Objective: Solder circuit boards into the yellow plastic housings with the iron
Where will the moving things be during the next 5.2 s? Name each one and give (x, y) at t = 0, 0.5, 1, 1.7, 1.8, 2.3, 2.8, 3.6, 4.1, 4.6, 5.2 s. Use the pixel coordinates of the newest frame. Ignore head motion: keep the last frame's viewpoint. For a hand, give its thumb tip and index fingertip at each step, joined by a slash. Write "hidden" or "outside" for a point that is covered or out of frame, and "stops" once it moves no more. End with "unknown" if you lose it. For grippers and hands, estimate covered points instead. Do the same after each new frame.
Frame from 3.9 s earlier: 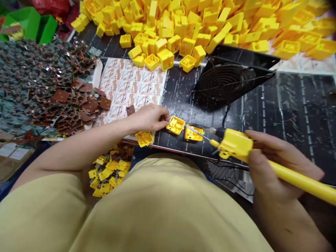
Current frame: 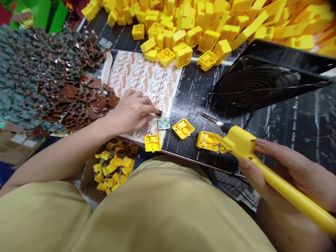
yellow soldering iron: (248, 150) (256, 151) (243, 154) (225, 159) (221, 158) (262, 153) (234, 133) (231, 112) (232, 126) (233, 140) (222, 140)
yellow plastic housing: (183, 129) (183, 129) (184, 129) (185, 130) (186, 130) (186, 129) (185, 130) (182, 117) stops
yellow plastic housing: (208, 141) (208, 141) (208, 141) (208, 141) (208, 141) (208, 141) (208, 140) (188, 142) stops
small green circuit board: (164, 123) (168, 120) hidden hidden hidden hidden hidden (168, 133) stops
left hand: (155, 116)/(157, 115) (174, 119)/(176, 121) (180, 118)/(178, 122) (180, 120)/(177, 122) (180, 120)/(177, 122) (180, 119)/(177, 122) (180, 139)/(184, 125) (162, 107)/(163, 108) (162, 108)/(162, 110) (171, 115)/(172, 117) (174, 113)/(171, 116)
right hand: (239, 155)/(249, 140) (244, 156)/(280, 138) unknown

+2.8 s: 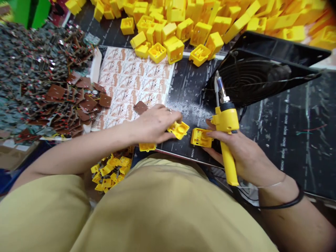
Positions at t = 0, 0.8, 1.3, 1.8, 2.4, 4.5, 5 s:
yellow soldering iron: (226, 130) (222, 110) (223, 124) (225, 138) (213, 138) (240, 134) (240, 133)
yellow plastic housing: (179, 129) (175, 115) (175, 115) (176, 115) (177, 115) (172, 114) (172, 114)
yellow plastic housing: (202, 138) (182, 140) stops
small green circuit board: hidden hidden hidden hidden hidden (157, 104) (151, 111)
left hand: (174, 137)/(178, 123) (155, 105)/(156, 107) (155, 107)/(156, 109) (165, 114)/(166, 116) (167, 112)/(165, 115) (151, 101)/(152, 101) (147, 107)/(151, 106)
right hand: (208, 149)/(208, 135) (195, 129)/(196, 119) unknown

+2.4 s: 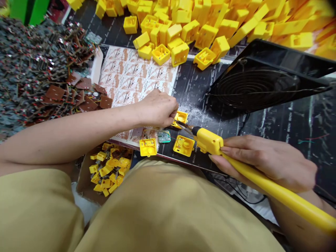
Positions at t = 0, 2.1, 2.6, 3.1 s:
yellow soldering iron: (218, 147) (244, 144) (245, 143) (245, 141)
yellow plastic housing: (180, 120) (174, 118) stops
small green circuit board: hidden (159, 108) (152, 114) hidden
left hand: (169, 116)/(167, 118) (153, 105)/(154, 104) (148, 111)/(153, 109) (165, 111)/(168, 110)
right hand: (215, 156)/(224, 158) (237, 149)/(250, 137) unknown

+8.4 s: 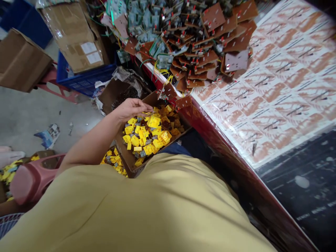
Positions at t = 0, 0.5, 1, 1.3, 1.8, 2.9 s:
yellow plastic housing: (154, 122) (171, 132) (273, 165) (282, 163) (306, 165) (313, 172)
left hand: (147, 110)/(143, 110) (172, 117)/(161, 117) (299, 147)/(300, 149) (298, 144)/(297, 145) (287, 150)/(283, 151) (301, 162)/(285, 160)

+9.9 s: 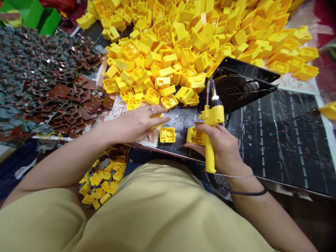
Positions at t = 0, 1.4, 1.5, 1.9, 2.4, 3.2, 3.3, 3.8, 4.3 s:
yellow soldering iron: (212, 124) (217, 130) (217, 129) (217, 129) (215, 128) (212, 127) (212, 126) (215, 126) (208, 125)
yellow plastic housing: (196, 137) (201, 142) (200, 142) (198, 141) (198, 141) (198, 141) (199, 141) (198, 140) (196, 141)
yellow plastic housing: (156, 119) (164, 133) stops
bunch of wired circuit boards: hidden hidden hidden (91, 91) (33, 61) (131, 94) stops
left hand: (157, 127)/(172, 118) (108, 105)/(109, 98) (106, 103)/(109, 99) (97, 99)/(95, 83) (23, 51)/(28, 35) (105, 102)/(108, 90) (104, 101)/(108, 88) (109, 103)/(105, 94) (95, 92)/(102, 93)
right hand: (186, 142)/(193, 126) (197, 138)/(196, 128) stops

